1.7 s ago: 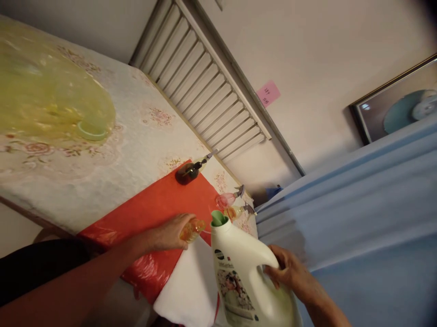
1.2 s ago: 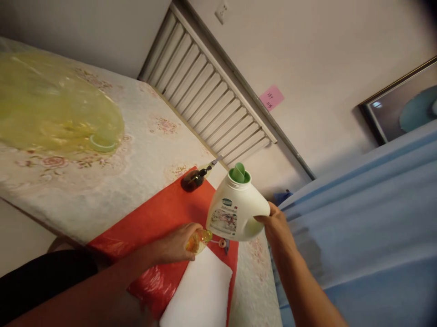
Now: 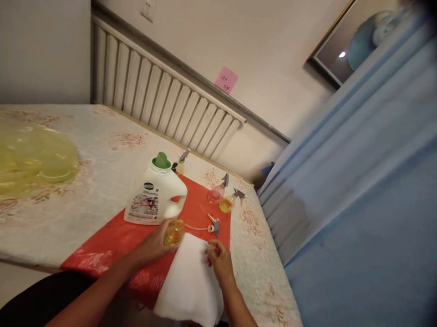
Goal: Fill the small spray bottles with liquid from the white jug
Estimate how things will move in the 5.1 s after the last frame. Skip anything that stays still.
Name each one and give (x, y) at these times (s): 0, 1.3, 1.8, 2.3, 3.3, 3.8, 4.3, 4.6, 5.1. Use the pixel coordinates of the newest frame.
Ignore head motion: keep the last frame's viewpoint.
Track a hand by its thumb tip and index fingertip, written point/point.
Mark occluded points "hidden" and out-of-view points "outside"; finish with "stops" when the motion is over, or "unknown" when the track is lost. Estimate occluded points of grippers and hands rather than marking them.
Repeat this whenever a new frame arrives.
grey spray head with dip tube: (214, 226) (214, 226) (214, 226) (214, 226) (216, 224) (220, 222) (224, 221) (227, 219) (239, 205)
left hand: (179, 243)/(178, 221) (182, 243)/(178, 224) (174, 236)/(169, 218) (177, 245)/(173, 224) (176, 244)/(168, 225) (176, 244)/(168, 226) (178, 244)/(170, 226) stops
right hand: (210, 248)/(208, 244) (216, 279)/(211, 276) (216, 279)/(211, 276) (216, 279)/(211, 276) (220, 225)/(222, 223) unknown

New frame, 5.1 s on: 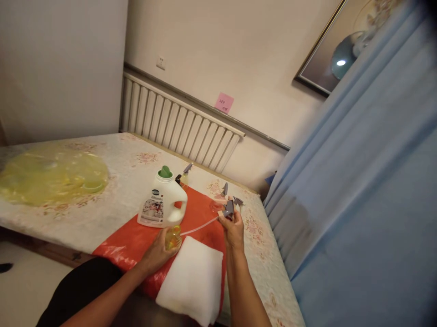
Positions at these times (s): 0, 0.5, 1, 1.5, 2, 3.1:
grey spray head with dip tube: (228, 208) (208, 202) (178, 221) stops
right hand: (220, 216)/(227, 207) (201, 208)/(208, 200) (180, 227)/(179, 220) (177, 228)/(176, 226) (179, 225)/(177, 220) (174, 231)/(177, 227)

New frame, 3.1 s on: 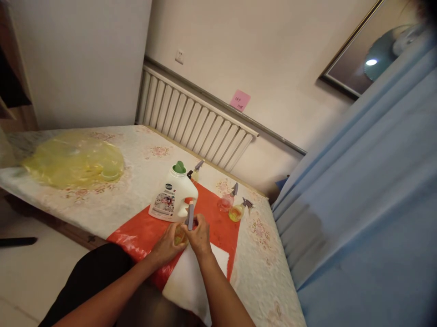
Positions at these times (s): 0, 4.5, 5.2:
left hand: (185, 240)/(183, 225) (189, 230)/(188, 231) (189, 232)/(191, 222)

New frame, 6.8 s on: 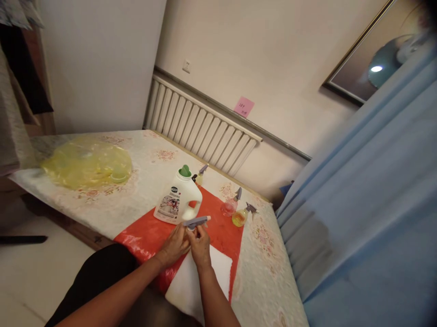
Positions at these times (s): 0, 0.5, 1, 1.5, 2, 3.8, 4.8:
grey spray head with dip tube: (196, 222) (196, 222) (196, 222) (196, 222) (196, 222) (200, 214) (200, 215)
right hand: (190, 230)/(191, 236) (188, 229)/(191, 233) (189, 228)/(191, 237) (187, 228)/(190, 232) (193, 240)/(194, 233) (194, 221)/(192, 223) (195, 226)/(192, 221)

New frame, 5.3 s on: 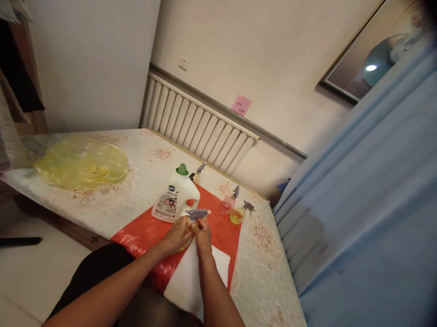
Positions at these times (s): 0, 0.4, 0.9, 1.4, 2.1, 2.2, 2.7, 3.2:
left hand: (191, 230)/(191, 225) (190, 231)/(191, 226) (190, 233)/(191, 227) (188, 239)/(190, 227) (189, 241)/(188, 224) (190, 241)/(186, 224) (186, 241)/(181, 224) unknown
right hand: (193, 223)/(190, 219) (192, 222)/(189, 221) (190, 226)/(188, 228) (203, 249)/(200, 239) (222, 263)/(216, 259) stops

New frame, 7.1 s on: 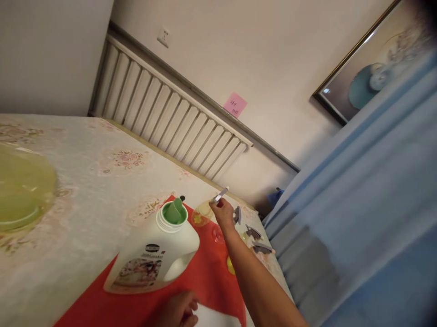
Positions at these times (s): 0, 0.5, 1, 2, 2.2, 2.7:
yellow spray bottle with grey trigger: (206, 213) (215, 285) (212, 309) outside stops
right hand: (211, 202)/(212, 203) (229, 265)/(230, 264) (226, 287)/(226, 282) (241, 285)/(238, 293) (236, 288)/(236, 299) (241, 285)/(242, 295)

